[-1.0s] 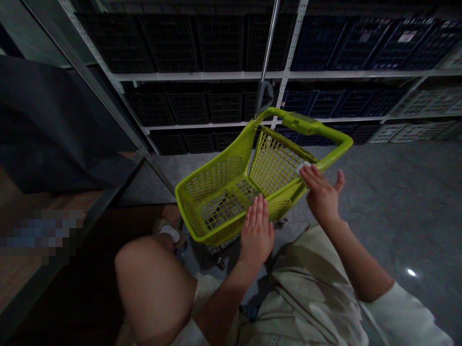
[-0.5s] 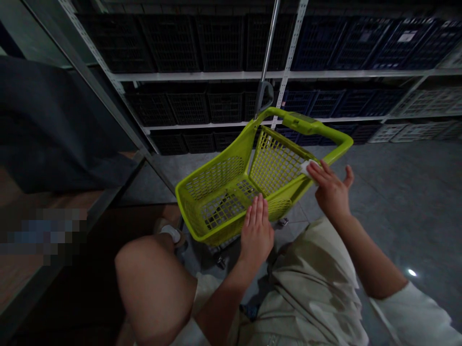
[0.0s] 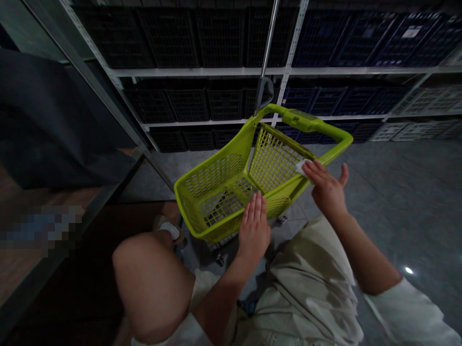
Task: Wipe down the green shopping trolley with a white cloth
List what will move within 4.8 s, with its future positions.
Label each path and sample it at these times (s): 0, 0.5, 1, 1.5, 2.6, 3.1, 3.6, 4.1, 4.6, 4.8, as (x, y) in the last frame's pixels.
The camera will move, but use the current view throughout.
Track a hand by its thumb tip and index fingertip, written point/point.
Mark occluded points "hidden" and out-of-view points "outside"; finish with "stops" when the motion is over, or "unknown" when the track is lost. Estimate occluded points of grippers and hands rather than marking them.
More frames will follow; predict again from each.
small white cloth: (301, 167) (299, 168) (291, 174) (278, 182) (272, 185) (261, 191) (262, 190) (280, 178) (301, 166) (262, 190)
right hand: (313, 185)/(296, 170) (312, 185)/(295, 170) (305, 185)/(288, 173) (296, 193)/(279, 181) (292, 199)/(273, 184) (283, 206)/(264, 191) (276, 205)/(260, 191) (290, 195)/(276, 180) (308, 185)/(294, 168) (279, 207)/(260, 192)

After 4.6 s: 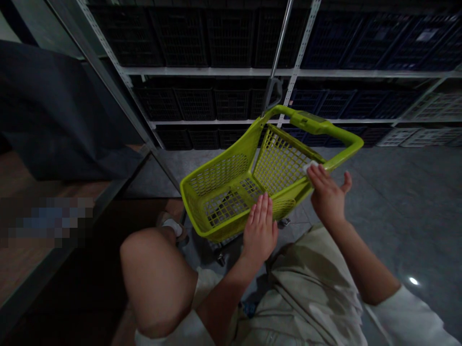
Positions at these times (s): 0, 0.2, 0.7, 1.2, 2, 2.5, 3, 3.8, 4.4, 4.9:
small white cloth: (309, 168) (268, 191) (272, 189) (306, 170) (270, 192) (274, 191) (289, 184) (296, 179) (288, 189) (274, 193)
right hand: (315, 188)/(302, 170) (286, 209)/(267, 193) (289, 205)/(273, 189) (312, 189)/(299, 173) (289, 209)/(270, 193) (292, 209)/(275, 192) (302, 204)/(287, 185) (316, 194)/(297, 179) (306, 194)/(289, 183) (290, 206)/(275, 193)

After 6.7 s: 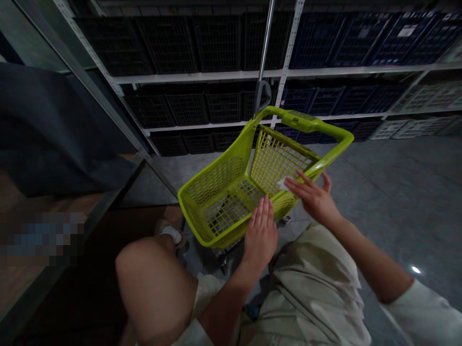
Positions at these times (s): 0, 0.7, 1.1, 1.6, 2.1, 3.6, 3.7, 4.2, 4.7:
small white cloth: (284, 184) (314, 161) (274, 191) (269, 193) (270, 193) (298, 172) (268, 193) (303, 172) (325, 153)
left hand: (273, 223)/(270, 202) (274, 224)/(270, 202) (273, 223)/(270, 202) (274, 224)/(271, 201) (276, 224)/(270, 202) (277, 223)/(269, 201) (276, 224)/(269, 202) (280, 206)/(267, 181) (311, 194)/(305, 169)
right hand: (304, 193)/(286, 182) (326, 176)/(313, 162) (296, 201)/(279, 188) (288, 207)/(271, 193) (289, 209)/(272, 194) (303, 191)/(292, 174) (285, 205)/(272, 191) (313, 189)/(301, 172) (333, 170)/(321, 153)

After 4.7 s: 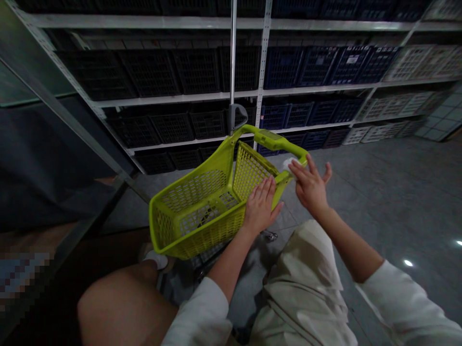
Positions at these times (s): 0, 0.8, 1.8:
small white cloth: (289, 165) (303, 154) (288, 167)
right hand: (298, 180)/(286, 166) (310, 169)/(299, 156) (303, 178)/(289, 167)

